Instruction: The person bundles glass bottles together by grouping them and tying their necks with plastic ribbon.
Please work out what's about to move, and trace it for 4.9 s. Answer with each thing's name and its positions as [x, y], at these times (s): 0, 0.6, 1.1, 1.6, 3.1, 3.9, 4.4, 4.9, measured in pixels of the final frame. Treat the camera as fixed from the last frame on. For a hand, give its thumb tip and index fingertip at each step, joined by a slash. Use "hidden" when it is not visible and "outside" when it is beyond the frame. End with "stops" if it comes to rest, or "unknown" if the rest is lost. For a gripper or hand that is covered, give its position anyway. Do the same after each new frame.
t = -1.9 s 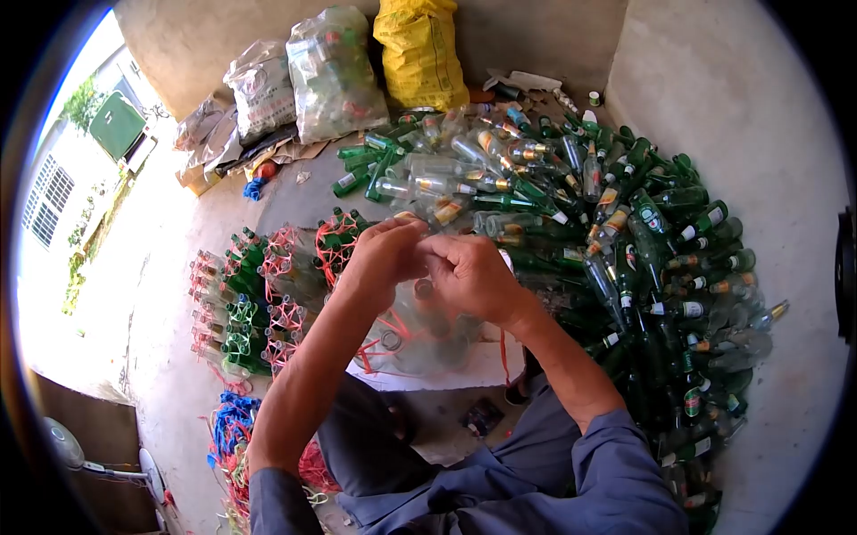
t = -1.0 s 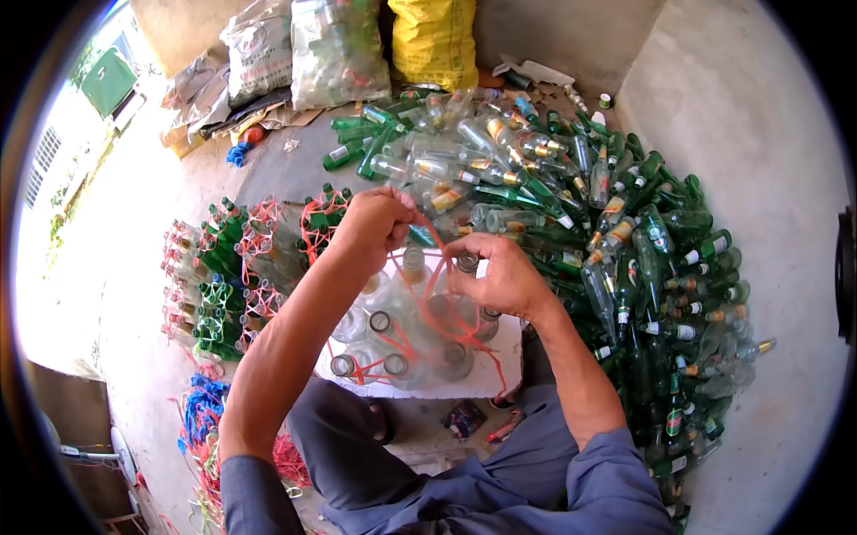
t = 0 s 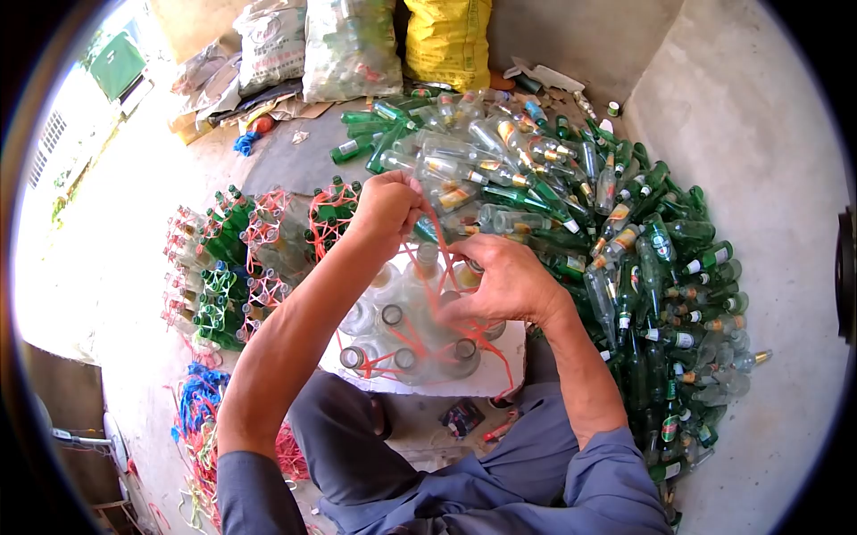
red plastic ribbon: [442, 249] [435, 258] [446, 288] [437, 291] [399, 293] [406, 258] [393, 267] [386, 291]
left hand: [418, 198]/[418, 190] [398, 193]/[393, 182] [412, 281]/[420, 281] [405, 335]/[410, 326] [353, 321]/[356, 319] [364, 240]/[363, 240] [405, 260]/[387, 251] [386, 255]/[384, 252]
right hand: [444, 317]/[450, 255] [443, 314]/[452, 274] [444, 311]/[456, 280] [438, 317]/[439, 251] [438, 315]/[435, 283] [440, 310]/[442, 281] [408, 304]/[418, 298] [404, 298]/[389, 282]

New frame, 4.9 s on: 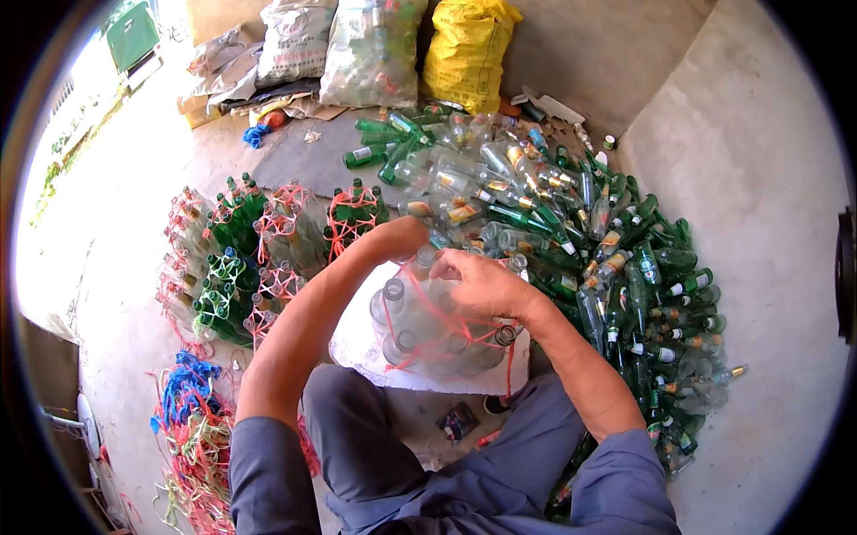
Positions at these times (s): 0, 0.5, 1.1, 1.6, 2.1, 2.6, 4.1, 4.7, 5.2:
red plastic ribbon: [420, 288] [423, 285] [429, 293] [487, 308] [446, 361] [370, 293] [422, 255] [431, 247] [410, 239]
left hand: [414, 256]/[412, 253] [419, 245]/[415, 246] [392, 226]/[409, 227] [551, 434]/[549, 419] [447, 402]/[440, 395] [327, 323]/[321, 321] [337, 249]/[339, 253] [355, 190]/[362, 194] [338, 175]/[341, 178]
right hand: [455, 290]/[437, 277] [435, 274]/[445, 266] [440, 267]/[446, 260] [435, 270]/[442, 263] [435, 268]/[442, 261] [465, 289]/[463, 279] [501, 301]/[503, 293] [513, 291]/[516, 299] [506, 307]/[513, 297]

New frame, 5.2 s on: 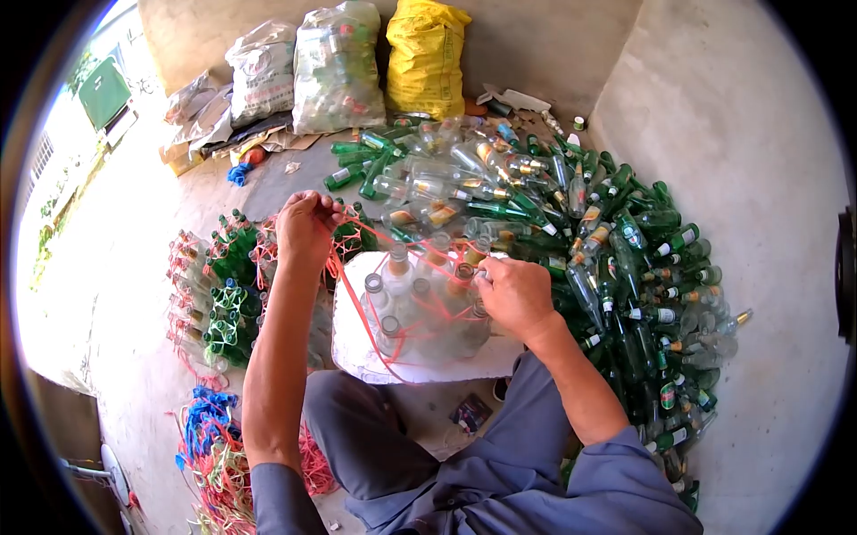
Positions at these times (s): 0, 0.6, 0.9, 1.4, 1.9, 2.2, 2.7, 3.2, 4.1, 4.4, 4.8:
red plastic ribbon: [382, 235] [378, 223] [395, 222] [399, 224] [388, 211] [418, 222] [371, 279] [383, 273] [359, 349] [345, 356] [357, 355]
bundle of clear glass bottles: [427, 306] [425, 307] [426, 306] [423, 304] [423, 301] [424, 302] [426, 304] [427, 293] [405, 302] stops
left hand: [313, 192]/[316, 194] [338, 164]/[340, 167] [368, 151]/[370, 154] [377, 160]/[379, 167] [347, 130]/[345, 132] [364, 171]/[368, 187] [321, 287]/[319, 296] [378, 266]/[374, 268] [362, 258]/[358, 264] [368, 266]/[364, 272] [376, 271]/[374, 274]
right hand: [478, 282]/[483, 272] [433, 296]/[422, 236] [432, 304]/[424, 237] [429, 308]/[435, 246] [431, 313]/[437, 251] [431, 313]/[438, 253] [427, 313]/[438, 255] [424, 299]/[425, 254] [380, 295]/[393, 290] [392, 286]/[405, 280] [421, 310]/[433, 295]

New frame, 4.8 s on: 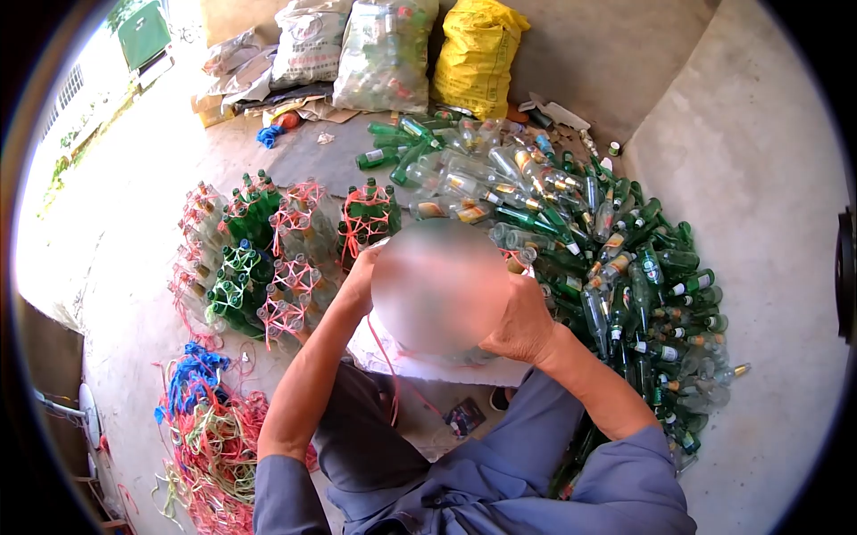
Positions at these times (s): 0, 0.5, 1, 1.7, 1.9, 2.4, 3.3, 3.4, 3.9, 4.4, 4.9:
red plastic ribbon: [379, 345] [395, 359] [418, 274] [391, 269] [393, 267] [397, 260] [476, 331] [470, 325] [418, 302] [403, 309] [411, 309]
left hand: [410, 261]/[408, 263] [402, 244]/[396, 246] [389, 232]/[381, 237] [386, 217]/[380, 221] [383, 216]/[378, 219] [365, 198]/[359, 202] [458, 304]/[453, 297] [449, 318]/[446, 310] [410, 301]/[404, 295] [403, 319]/[398, 322] [405, 306]/[395, 324]
right hand: [458, 310]/[473, 298] [434, 356]/[448, 320] [447, 360]/[448, 328] [429, 320]/[419, 254] [427, 306]/[417, 245] [424, 302]/[422, 265] [434, 286]/[425, 270] [433, 281]/[423, 263] [427, 288]/[431, 275] [429, 289]/[429, 279] [440, 290]/[448, 290]

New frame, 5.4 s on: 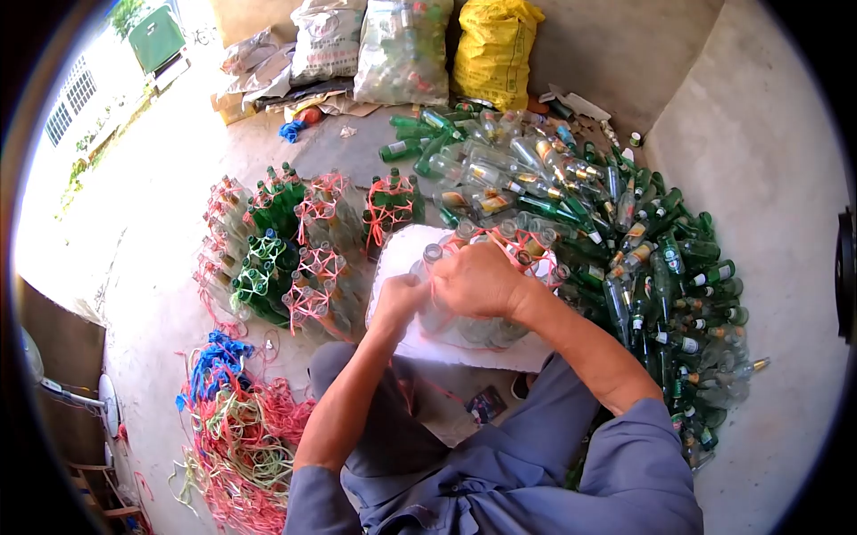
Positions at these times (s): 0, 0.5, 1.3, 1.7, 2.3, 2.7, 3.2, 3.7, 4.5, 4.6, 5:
red plastic ribbon: [433, 286] [433, 288] [433, 288] [436, 291] [453, 275] [453, 276] [443, 283] [422, 294] [412, 293] [425, 313] [448, 310]
left hand: [432, 279]/[424, 297] [433, 283]/[425, 297] [434, 283]/[425, 292] [430, 296]/[427, 294] [439, 283]/[436, 287] [438, 284]/[435, 288] [411, 289]/[401, 288] [403, 301]/[393, 298] [384, 294]/[369, 292] [405, 294]/[390, 291] [484, 335]/[487, 329]
right hand: [442, 282]/[448, 284] [440, 283]/[435, 282] [435, 278]/[440, 273] [444, 282]/[447, 277] [489, 264]/[490, 257] [498, 272]/[499, 259] [508, 292]/[499, 277] [423, 271]/[438, 216] [429, 271]/[430, 230] [428, 272]/[431, 235] [431, 269]/[434, 242]

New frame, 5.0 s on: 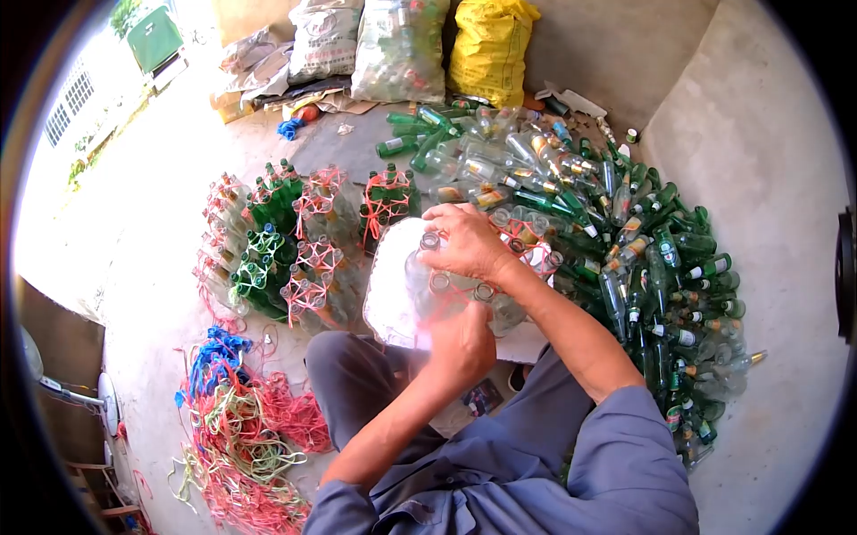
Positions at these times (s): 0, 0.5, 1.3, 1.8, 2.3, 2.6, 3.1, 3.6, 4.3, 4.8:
red plastic ribbon: [442, 297] [444, 297] [446, 298] [442, 297] [446, 293] [450, 292] [450, 285] [457, 282] stops
left hand: [478, 321]/[481, 315] [441, 321]/[435, 326] [454, 305]/[454, 316] [455, 300]/[462, 317] [457, 304]/[458, 327] [453, 320]/[451, 336] [457, 332]/[448, 339] [461, 332]/[450, 338] [465, 330]/[457, 324] [466, 327]/[461, 317]
right hand: [426, 257]/[428, 231] [425, 253]/[433, 226] [458, 299]/[449, 276] [450, 312]/[453, 278] [448, 296]/[438, 268] [451, 277]/[446, 261] [465, 273]/[464, 262] [471, 277]/[474, 265] [480, 255]/[481, 252] [476, 254]/[475, 253]

